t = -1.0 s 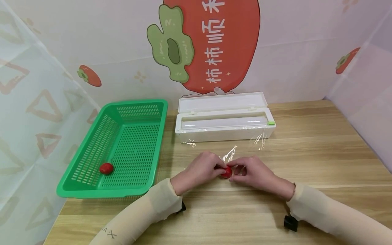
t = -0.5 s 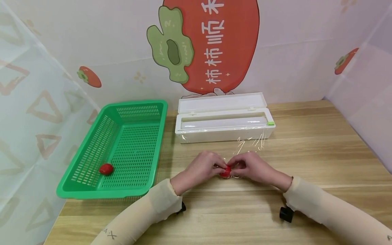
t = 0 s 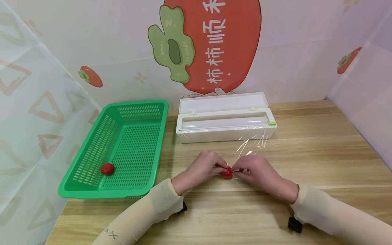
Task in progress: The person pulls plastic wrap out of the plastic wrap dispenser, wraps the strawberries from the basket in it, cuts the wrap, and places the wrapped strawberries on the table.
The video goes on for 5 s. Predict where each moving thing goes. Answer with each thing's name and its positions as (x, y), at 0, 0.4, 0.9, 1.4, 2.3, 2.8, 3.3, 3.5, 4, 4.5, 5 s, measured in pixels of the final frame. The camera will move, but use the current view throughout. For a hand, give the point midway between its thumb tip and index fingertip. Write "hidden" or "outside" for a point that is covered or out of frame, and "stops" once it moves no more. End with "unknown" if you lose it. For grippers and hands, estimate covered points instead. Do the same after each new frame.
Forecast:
red strawberry: (227, 173) (227, 173) (226, 172) (226, 169) (227, 164) (225, 162) (225, 161) (225, 160) (226, 158) (224, 155) (224, 153)
clear plastic wrap sheet: (229, 154) (229, 154) (229, 154) (229, 152) (227, 149) (227, 148) (227, 147) (227, 147) stops
left hand: (226, 172) (225, 170) (225, 168) (223, 166) (223, 169) (221, 167) (221, 165) (221, 164) (219, 160) (221, 157) (221, 157)
right hand: (230, 173) (229, 177) (227, 176) (224, 171) (223, 166) (224, 163) (224, 162) (224, 162) (223, 159) (222, 156) (225, 152)

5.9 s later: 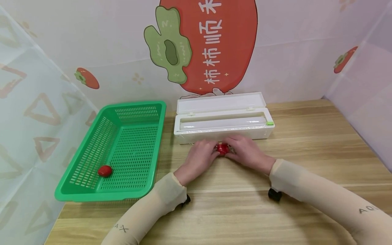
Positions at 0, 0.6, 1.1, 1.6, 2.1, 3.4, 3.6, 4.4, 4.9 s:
clear plastic wrap sheet: (223, 143) (222, 143) (221, 144) (221, 145) (223, 145) (225, 147) (226, 147) (229, 149) (230, 149)
left hand: (216, 152) (211, 149) (205, 150) (214, 148) (221, 150) stops
right hand: (219, 150) (219, 149) (220, 149) (219, 149) (219, 149) (225, 149) (226, 149) (249, 141) (267, 131)

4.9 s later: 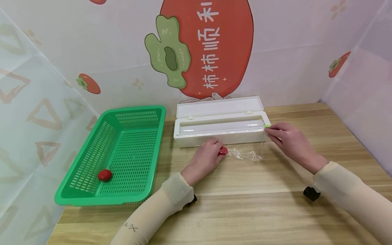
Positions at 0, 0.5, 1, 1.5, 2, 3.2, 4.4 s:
clear plastic wrap sheet: (228, 150) (230, 150) (242, 151) stops
left hand: (220, 154) (220, 154) (233, 142) (255, 126) (266, 127) (259, 129) (229, 131)

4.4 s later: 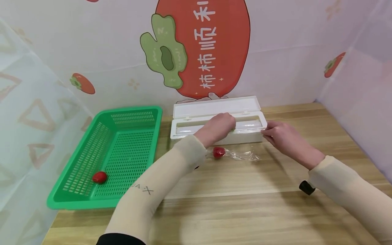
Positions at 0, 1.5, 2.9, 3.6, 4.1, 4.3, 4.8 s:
left hand: (226, 131) (183, 136) (169, 131) (174, 135) (204, 153) (209, 156) (216, 157)

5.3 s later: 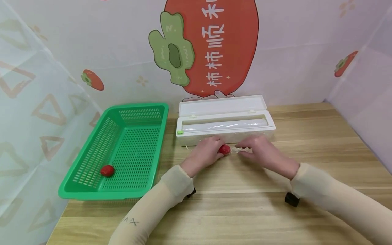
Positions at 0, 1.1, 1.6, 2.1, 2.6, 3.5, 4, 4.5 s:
left hand: (222, 151) (222, 155) (222, 159) (224, 156) (222, 159) (220, 155) (221, 151) (221, 151)
right hand: (235, 151) (225, 155) (224, 158) (224, 159) (225, 158) (223, 154) (222, 154) (219, 151)

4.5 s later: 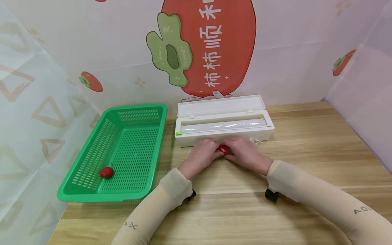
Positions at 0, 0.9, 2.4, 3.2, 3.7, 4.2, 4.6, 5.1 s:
red strawberry: (225, 150) (227, 147) (234, 144) (231, 147) (229, 147) (229, 146) (227, 146) (225, 148)
right hand: (218, 151) (223, 153) (230, 151) (225, 154) (223, 151) (224, 148) (223, 149) (224, 151)

